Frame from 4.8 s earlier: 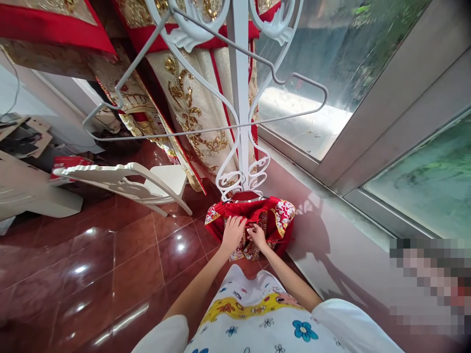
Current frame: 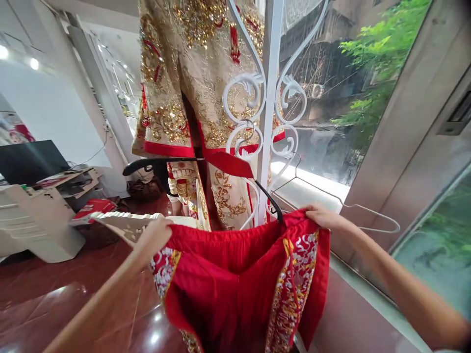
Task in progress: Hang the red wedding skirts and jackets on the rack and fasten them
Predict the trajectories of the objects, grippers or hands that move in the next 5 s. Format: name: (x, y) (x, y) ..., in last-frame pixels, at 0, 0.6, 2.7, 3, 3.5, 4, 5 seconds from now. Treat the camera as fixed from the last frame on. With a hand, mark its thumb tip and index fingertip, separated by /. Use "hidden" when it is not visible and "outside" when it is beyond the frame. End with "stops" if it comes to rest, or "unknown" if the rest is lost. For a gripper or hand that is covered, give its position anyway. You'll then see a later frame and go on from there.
red embroidered wedding skirt: hidden (246, 326) (218, 279) (232, 273) (253, 252) (254, 246) (243, 255)
dark red hanger with black arms: (228, 164) (228, 164) (236, 165) (236, 167) (238, 166) (241, 166) (244, 166)

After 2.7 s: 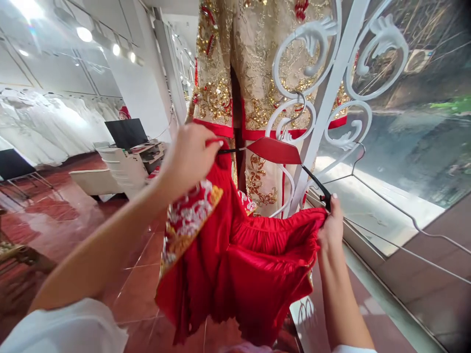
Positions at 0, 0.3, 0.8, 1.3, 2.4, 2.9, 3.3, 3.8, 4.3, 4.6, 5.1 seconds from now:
red embroidered wedding skirt: (235, 260) (249, 259) (276, 247) (278, 240) (265, 246) (266, 233) (264, 210) (260, 210) (263, 206) (263, 202) (265, 199)
dark red hanger with black arms: (274, 151) (274, 152) (277, 152) (280, 152) (283, 152) (281, 152) (286, 149) stops
left hand: (221, 144)/(221, 152) (286, 177)/(276, 167) (333, 167)/(337, 165) (336, 162)/(342, 164) (232, 162)/(226, 176) (238, 205)/(227, 216) (283, 279)/(284, 278) (263, 265)/(261, 254) unknown
right hand: (334, 192)/(325, 199) (347, 186)/(338, 195) (408, 209)/(405, 213) (440, 164)/(441, 169) (298, 145)/(289, 139) (303, 162)/(299, 146) (285, 267)/(284, 267) (272, 265)/(271, 260) (273, 267)/(270, 268) (272, 280)/(272, 286) (270, 275)/(272, 282)

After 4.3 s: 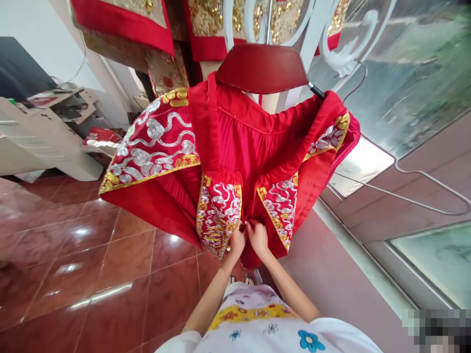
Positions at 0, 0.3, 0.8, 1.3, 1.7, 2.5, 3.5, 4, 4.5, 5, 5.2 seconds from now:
red embroidered wedding skirt: (235, 167) (235, 163) (237, 159) (237, 160) (238, 160) (234, 155) (234, 153) (237, 155) (239, 162) stops
right hand: (248, 224)/(246, 225) (247, 235)/(248, 241) (246, 234)/(247, 239) (244, 234)/(243, 238) (246, 238)/(245, 242) (248, 245)/(247, 249) (253, 248)/(253, 251) (257, 255)/(261, 261) (263, 251)/(266, 266) (264, 263)/(265, 272) (266, 262)/(266, 270)

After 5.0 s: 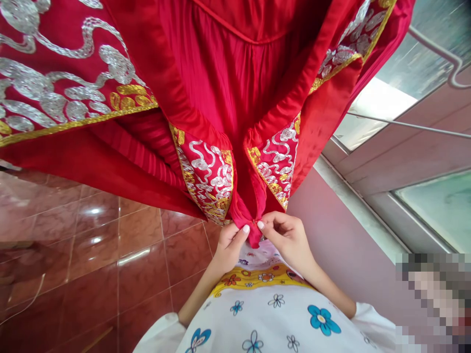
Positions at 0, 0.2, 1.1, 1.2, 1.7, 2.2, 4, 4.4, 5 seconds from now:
left hand: (247, 227)/(250, 236) (245, 227)/(251, 235) (255, 228)/(254, 228) (253, 227)/(252, 229) (251, 221)/(251, 222) (253, 221)/(253, 223) (252, 228)/(251, 228) (251, 237)/(245, 250) (245, 238)/(251, 246)
right hand: (258, 224)/(260, 232) (260, 223)/(261, 231) (256, 225)/(256, 231) (255, 222)/(258, 231) (255, 220)/(253, 226) (254, 223)/(254, 227) (244, 153)/(241, 166) (238, 174)/(244, 191) (255, 221)/(262, 237)

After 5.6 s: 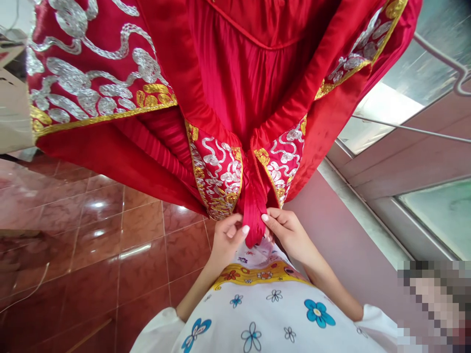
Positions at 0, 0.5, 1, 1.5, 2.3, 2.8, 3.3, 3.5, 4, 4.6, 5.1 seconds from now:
red embroidered wedding skirt: (228, 108) (231, 108) (230, 108) (228, 106) (231, 126) (232, 123) (236, 116) (237, 116) (235, 119) (237, 119) (231, 116)
left hand: (249, 229)/(253, 232) (255, 216)/(260, 223) (257, 221)/(260, 214) (257, 216)/(253, 214) (216, 166)/(212, 150) (244, 150)/(241, 149) (238, 189)/(251, 186) (227, 203)/(246, 197) (250, 237)/(251, 236) (252, 221)/(255, 227) (254, 193)/(258, 194)
right hand: (261, 215)/(266, 234) (263, 209)/(268, 229) (259, 206)/(266, 221) (250, 206)/(258, 215) (261, 163)/(260, 168) (267, 183)/(264, 188) (266, 192)/(272, 205) (265, 193)/(270, 206) (253, 202)/(252, 196) (260, 209)/(263, 207) (259, 213)/(262, 216)

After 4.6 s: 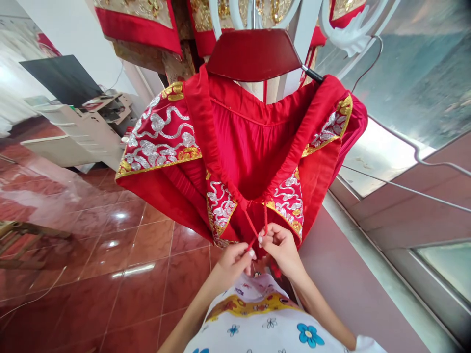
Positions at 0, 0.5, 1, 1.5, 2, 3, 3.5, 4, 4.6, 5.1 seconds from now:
red embroidered wedding skirt: (244, 162) (239, 161) (240, 159) (239, 160) (239, 161) (239, 161) (239, 160) (238, 164) (237, 178) (239, 180)
left hand: (250, 251)/(253, 258) (252, 224)/(255, 225) (248, 233)/(238, 229) (231, 245)/(231, 243) (213, 252)/(214, 246) (254, 234)/(256, 230) (172, 250)/(193, 229) unknown
right hand: (256, 240)/(260, 239) (256, 244)/(258, 247) (249, 252)/(252, 253) (247, 261)/(254, 255) (258, 252)/(263, 251) (253, 259)/(261, 253) (255, 256)/(261, 252) (253, 258)/(258, 253) (331, 181)/(326, 186) (267, 164)/(265, 163)

